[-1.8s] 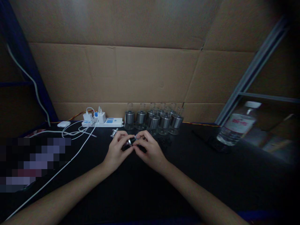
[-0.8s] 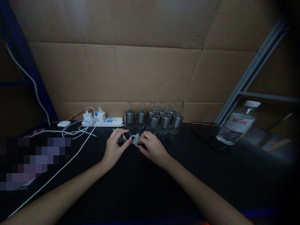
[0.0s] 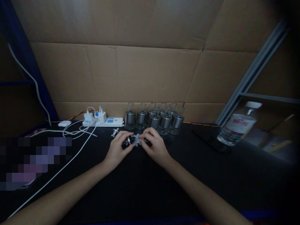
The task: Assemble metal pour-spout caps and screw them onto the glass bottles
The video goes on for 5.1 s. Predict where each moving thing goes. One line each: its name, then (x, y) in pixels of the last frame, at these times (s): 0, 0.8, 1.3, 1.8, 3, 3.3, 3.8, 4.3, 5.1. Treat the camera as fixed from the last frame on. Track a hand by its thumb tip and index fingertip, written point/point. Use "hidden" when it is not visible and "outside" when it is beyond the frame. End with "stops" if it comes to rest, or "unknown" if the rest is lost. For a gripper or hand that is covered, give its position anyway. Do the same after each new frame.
black spout stopper: (132, 140) (133, 142) (134, 143) (136, 145) hidden hidden hidden hidden (135, 142)
left hand: (133, 143)/(135, 134) (134, 146)/(135, 134) (134, 147)/(136, 135) (136, 148)/(137, 142) (138, 146)/(139, 139) (139, 148)/(140, 140) (136, 147)/(136, 134) (135, 148)/(136, 134) (135, 148)/(137, 137)
right hand: (142, 140)/(139, 138) (136, 147)/(134, 146) (137, 147)/(135, 148) (143, 143)/(141, 143) (139, 145)/(138, 147) (139, 146)/(139, 149) (138, 146)/(135, 145) (137, 147)/(136, 147) (149, 135)/(147, 136)

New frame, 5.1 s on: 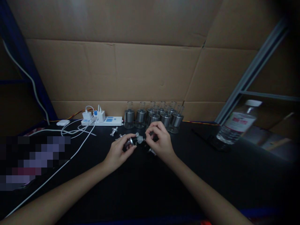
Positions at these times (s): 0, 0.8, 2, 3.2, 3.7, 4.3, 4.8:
black spout stopper: (134, 141) (135, 144) (140, 145) (136, 142) stops
right hand: (148, 134)/(146, 135) (162, 131)/(158, 131) (145, 144)/(146, 148) (140, 147)/(137, 147) (142, 148)/(139, 148) (142, 146)/(138, 146) (143, 146)/(141, 146)

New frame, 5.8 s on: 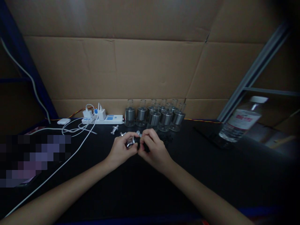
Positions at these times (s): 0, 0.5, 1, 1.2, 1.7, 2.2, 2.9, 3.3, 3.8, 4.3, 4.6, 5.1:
left hand: (135, 144)/(139, 137) (135, 144)/(139, 138) (140, 147)/(139, 137) (139, 149)/(141, 139) (140, 147)/(141, 141) (139, 149)/(140, 143) (139, 148)/(140, 141) (137, 147)/(139, 141) (135, 146)/(138, 134) (136, 149)/(141, 134) (136, 150)/(141, 136) (134, 146)/(141, 134)
right hand: (143, 144)/(141, 145) (140, 148)/(136, 140) (138, 148)/(139, 146) (137, 152)/(140, 150) (140, 149)/(143, 150) (142, 153)/(143, 153) (142, 148)/(145, 150) (140, 147)/(143, 149) (137, 144)/(140, 143) (137, 145)/(139, 144) (136, 146)/(138, 147) (139, 140)/(141, 143)

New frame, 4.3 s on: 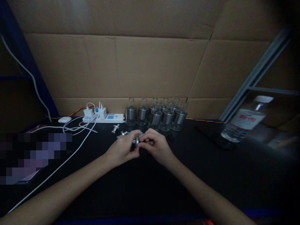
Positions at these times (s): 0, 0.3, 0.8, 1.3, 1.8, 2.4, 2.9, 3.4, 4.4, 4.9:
metal pour spout: (136, 141) (136, 142) (138, 142) (139, 142) (136, 140) (140, 140) (131, 135) stops
metal pour spout: (116, 129) (116, 129) (116, 129) (116, 129) (116, 129) (116, 129) (116, 129) (116, 129) (122, 129) (123, 129)
black spout stopper: (139, 141) (139, 141) (140, 142) (140, 140) (140, 138) (150, 133) (158, 130) (161, 128) hidden hidden
left hand: (137, 148)/(142, 134) (137, 149)/(142, 136) (135, 145)/(143, 133) (139, 148)/(143, 137) (141, 145)/(141, 134) (137, 143)/(144, 134) (131, 139)/(135, 130) (135, 144)/(140, 138) (125, 131)/(125, 123) (125, 131)/(126, 126)
right hand: (138, 144)/(140, 143) (137, 145)/(139, 146) (140, 139)/(142, 142) (142, 140)/(144, 143) (144, 139)/(144, 144) (141, 137)/(142, 140) (159, 125)/(161, 126) (159, 126)/(160, 128) (153, 127)/(150, 130) (145, 138)/(143, 136)

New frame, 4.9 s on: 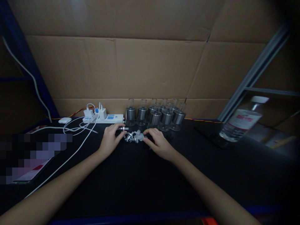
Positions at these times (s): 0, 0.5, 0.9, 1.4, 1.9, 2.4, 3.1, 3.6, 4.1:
metal pour spout: (153, 147) (153, 147) (153, 147) (151, 145) (150, 146) (145, 141) (140, 144) stops
metal pour spout: (123, 129) (119, 129) (116, 130) hidden hidden hidden (115, 128) stops
left hand: (125, 131)/(125, 126) (122, 130)/(123, 126) (122, 130)/(123, 126) (119, 131)/(123, 129) (119, 130)/(121, 127) (133, 141)/(139, 134) (139, 148)/(145, 140) (138, 146)/(145, 134) (139, 147)/(147, 134)
right hand: (144, 138)/(143, 136) (145, 139)/(144, 137) (156, 137)/(150, 135) (155, 147)/(149, 142) (151, 146)/(149, 142) (148, 140)/(149, 139) (139, 142)/(136, 143) (139, 142)/(136, 144) (140, 142)/(139, 144)

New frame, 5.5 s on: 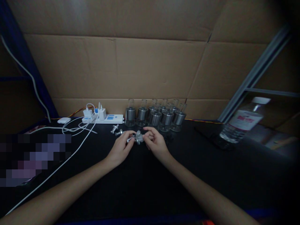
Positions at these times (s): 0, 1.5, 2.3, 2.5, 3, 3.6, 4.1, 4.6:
metal pour spout: (130, 140) (131, 143) (135, 144) (135, 144) (135, 143) (134, 147) (140, 156) (140, 155)
black spout stopper: hidden (136, 141) hidden hidden hidden (152, 134) hidden hidden
left hand: (134, 139)/(137, 134) (134, 144)/(136, 139) (135, 146)/(138, 144) (135, 145)/(138, 144) (134, 145)/(138, 143) (134, 149)/(139, 148) (138, 158)/(145, 160) (138, 157)/(143, 157)
right hand: (143, 136)/(144, 130) (139, 143)/(138, 139) (139, 142)/(140, 147) (138, 143)/(139, 148) (139, 142)/(139, 145) (153, 134)/(151, 132) (151, 141)/(148, 139) (150, 144)/(146, 141)

